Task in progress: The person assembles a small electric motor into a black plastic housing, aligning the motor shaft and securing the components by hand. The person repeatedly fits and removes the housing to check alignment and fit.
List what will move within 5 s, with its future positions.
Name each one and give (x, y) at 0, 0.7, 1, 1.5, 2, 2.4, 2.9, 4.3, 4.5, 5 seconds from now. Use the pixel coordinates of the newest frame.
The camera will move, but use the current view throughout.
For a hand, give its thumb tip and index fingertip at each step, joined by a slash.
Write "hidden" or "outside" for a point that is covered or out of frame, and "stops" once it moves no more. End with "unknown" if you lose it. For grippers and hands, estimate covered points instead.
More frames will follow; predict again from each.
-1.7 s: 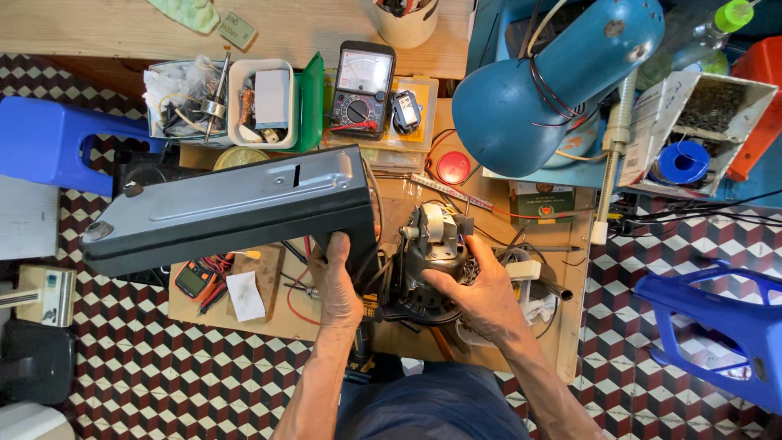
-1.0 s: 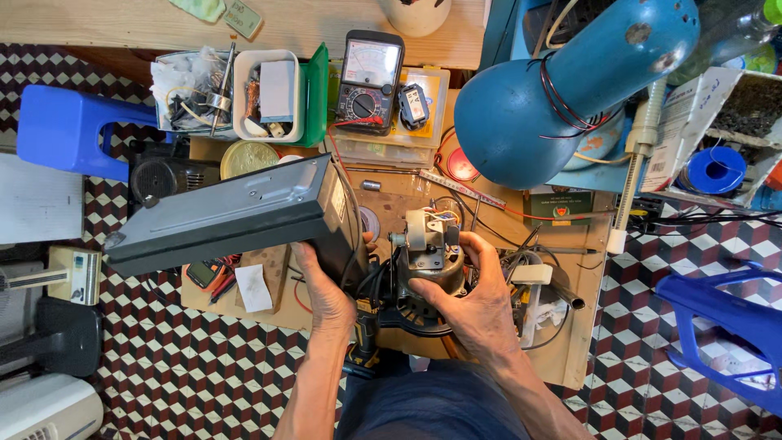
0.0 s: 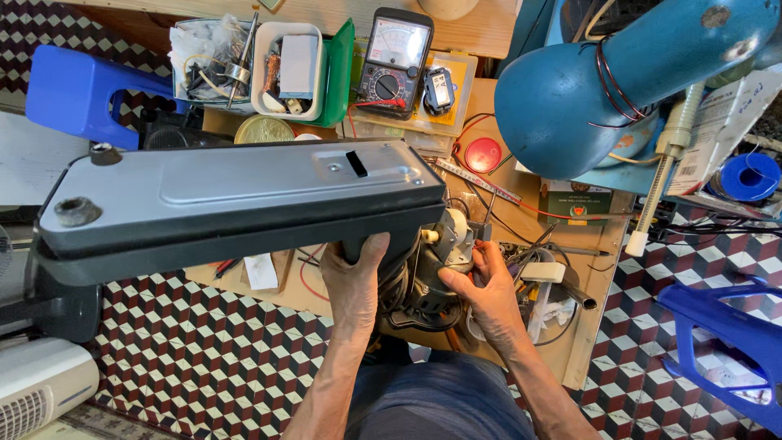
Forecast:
black plastic fan housing with metal base plate: (263, 210) (276, 194) (265, 193) (264, 192) (266, 223) (242, 259) (237, 220) (234, 223) (220, 202) (198, 137)
electric fan motor with black round mount: (440, 266) (438, 269) (434, 267) (433, 266) (437, 268) (433, 269) (424, 264) (388, 293) (375, 273) (338, 204)
left hand: (385, 238)/(372, 223) (380, 226)/(367, 216) (361, 220)/(353, 213) (360, 218)/(352, 211) (386, 241)/(367, 221) (376, 266)/(357, 248) (322, 239)/(332, 239) (260, 259)/(282, 223) (251, 235)/(288, 203) (279, 166)/(266, 151)
right hand: (446, 274)/(459, 240) (446, 271)/(460, 241) (444, 270)/(460, 239) (444, 268)/(457, 237) (448, 270)/(455, 240) (442, 275)/(453, 229) (433, 279)/(453, 231) (408, 313)/(430, 265) (395, 289)/(417, 243) (347, 216)/(370, 167)

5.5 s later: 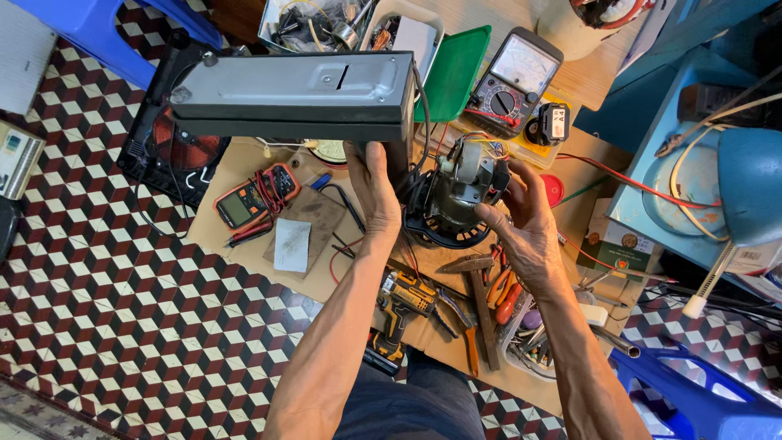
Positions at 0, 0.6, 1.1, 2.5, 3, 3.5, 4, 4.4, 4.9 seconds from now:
black plastic fan housing with metal base plate: (312, 98) (329, 131) (372, 132) (345, 193) (358, 213) (377, 177) (390, 164) stops
electric fan motor with black round mount: (459, 193) (472, 204) (489, 211) (507, 248) (525, 259) (519, 267) (522, 270) (514, 271) (506, 280)
left hand: (375, 149)/(357, 129) (439, 189)/(427, 178) (482, 201)/(467, 170) (488, 210)/(441, 163) (504, 234)/(452, 177) (477, 199)/(457, 187) (445, 177)/(437, 171) (415, 181)/(421, 171) (406, 187)/(423, 173)
right hand: (479, 211)/(505, 161) (484, 232)/(515, 180) (474, 225)/(504, 186) (503, 285)/(513, 253) (513, 288)/(520, 260) (566, 273)/(527, 281) (583, 280)/(546, 260) (570, 285)/(543, 261) (563, 298)/(539, 269)

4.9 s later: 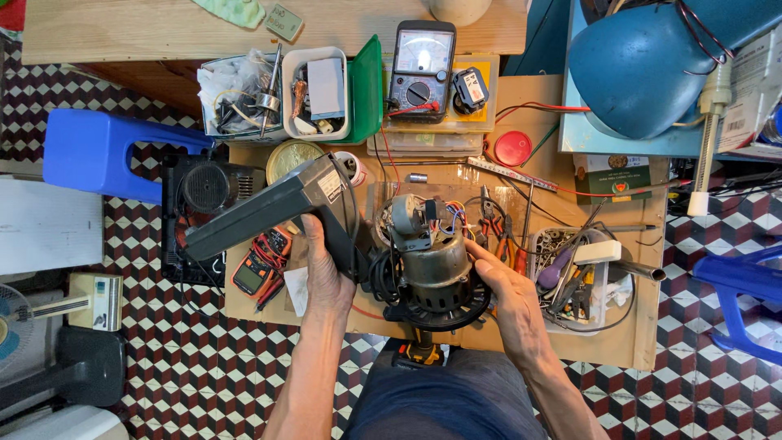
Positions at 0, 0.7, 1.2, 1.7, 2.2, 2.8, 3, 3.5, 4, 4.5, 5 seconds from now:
black plastic fan housing with metal base plate: (287, 208) (272, 208) (274, 207) (288, 196) (269, 204) (266, 201) (260, 201) (262, 207) (265, 209) (267, 210) (273, 209)
electric fan motor with black round mount: (435, 266) (420, 282) (422, 284) (416, 287) (443, 292) (448, 289) (446, 287) (446, 294) stops
left hand: (306, 221)/(334, 198) (287, 246)/(314, 211) (291, 245)/(325, 214) (286, 226)/(328, 200) (331, 219)/(337, 256) (341, 248)/(352, 229) (339, 246)/(351, 226) (345, 252)/(356, 232) (344, 249)/(354, 229) (353, 251)/(352, 224) (351, 247)/(356, 225)
right hand: (486, 265)/(468, 244) (474, 294)/(456, 267) (475, 295)/(458, 270) (467, 308)/(457, 272) (474, 308)/(469, 274) (484, 299)/(468, 287) (482, 295)/(467, 286) (482, 304)/(465, 284) (479, 306)/(462, 286) (468, 309)/(461, 277) (458, 305)/(458, 276)

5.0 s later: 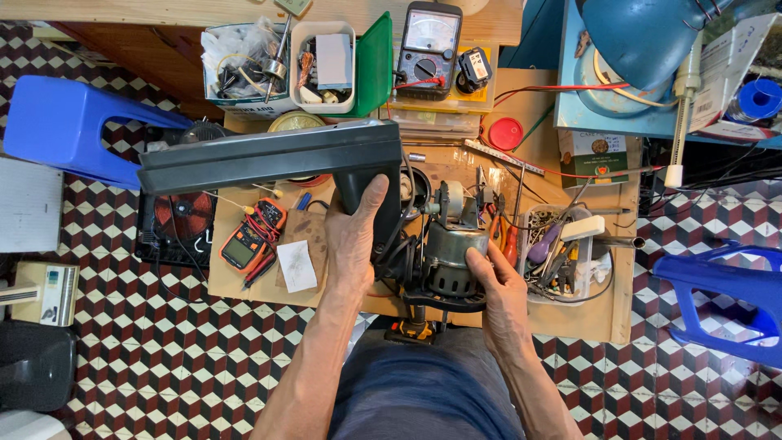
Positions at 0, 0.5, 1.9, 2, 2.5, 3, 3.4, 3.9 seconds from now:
black plastic fan housing with metal base plate: (299, 159) (308, 169) (320, 239) (332, 238) (363, 241) stops
electric fan motor with black round mount: (455, 253) (458, 250) (458, 262) (465, 257) (475, 244) (476, 239) stops
left hand: (381, 189)/(376, 183) (389, 203)/(367, 180) (392, 243)/(365, 227) (402, 240)/(374, 227) (419, 240)/(404, 233) (461, 266)/(421, 255) (492, 247)/(449, 232) (479, 241)/(445, 232)
right hand: (474, 257)/(469, 237) (462, 273)/(487, 234) (447, 288)/(485, 237) (457, 283)/(485, 237) (473, 269)/(493, 223) (474, 265)/(498, 221) (480, 259)/(497, 222) (549, 259)/(551, 259)

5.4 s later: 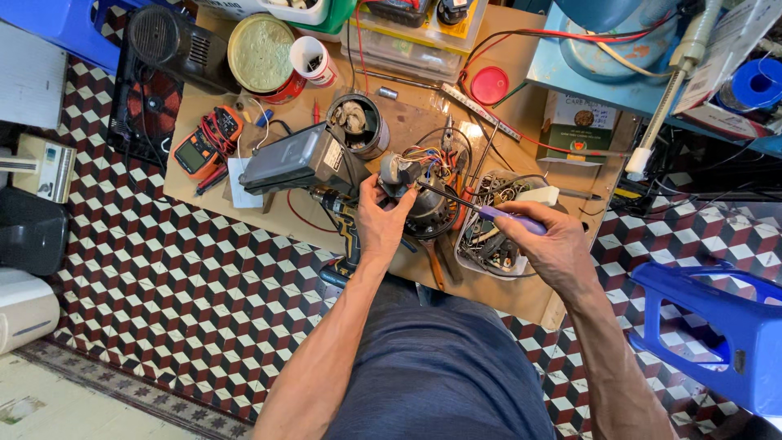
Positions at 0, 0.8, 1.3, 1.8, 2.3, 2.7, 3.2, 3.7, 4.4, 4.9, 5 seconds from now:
purple-handled screwdriver: (491, 213) (485, 208) (484, 201) (480, 200) (480, 199) (479, 204) (478, 191) stops
left hand: (413, 192)/(386, 173) (414, 192)/(387, 173) (415, 192)/(389, 174) (417, 193)/(390, 176) (418, 194)/(393, 177) (418, 194)/(391, 176) (420, 195)/(392, 175) (420, 192)/(391, 174) (420, 194)/(390, 174) (412, 200)/(387, 159) (412, 200)/(406, 162)
right hand: (502, 224)/(501, 212) (496, 221)/(494, 203) (502, 220)/(488, 197) (510, 220)/(483, 196) (502, 221)/(479, 199) (480, 225)/(479, 191) (488, 201)/(489, 186) (481, 207)/(474, 188) (482, 203)/(480, 185) (478, 209)/(480, 196) (476, 208)/(478, 192)

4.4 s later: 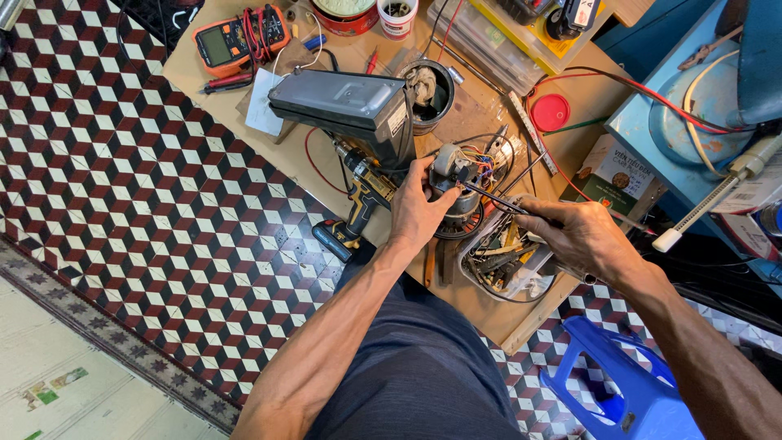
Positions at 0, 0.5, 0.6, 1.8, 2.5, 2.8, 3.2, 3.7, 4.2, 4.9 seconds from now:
black plastic fan housing with metal base plate: (345, 105) (345, 105) (345, 105) (345, 105) (345, 105) (345, 105) (345, 105) (323, 90) (326, 73) outside
electric fan motor with black round mount: (456, 187) (465, 201) (467, 207) (458, 175) (458, 175) (458, 175) (458, 175) (440, 178) (437, 203) (446, 145)
purple-handled screwdriver: (518, 210) (521, 215) (522, 217) (517, 246) (515, 236) (518, 234) (478, 232) (457, 196) (451, 226) (448, 206)
left hand: (458, 192)/(434, 161) (456, 197)/(451, 147) (457, 197)/(468, 158) (431, 183)/(435, 169) (424, 165)/(427, 154) (358, 152)/(375, 161) (301, 109)/(341, 131) (323, 88)/(355, 108) (340, 94)/(374, 110) outside
right hand: (523, 225)/(522, 205) (520, 229)/(521, 216) (518, 228)/(520, 212) (516, 251)/(510, 250) (514, 238)/(507, 238) (512, 229)/(508, 234) (461, 213)/(459, 232) (465, 160)/(454, 177) (470, 199)/(453, 212) (497, 165)/(476, 160)

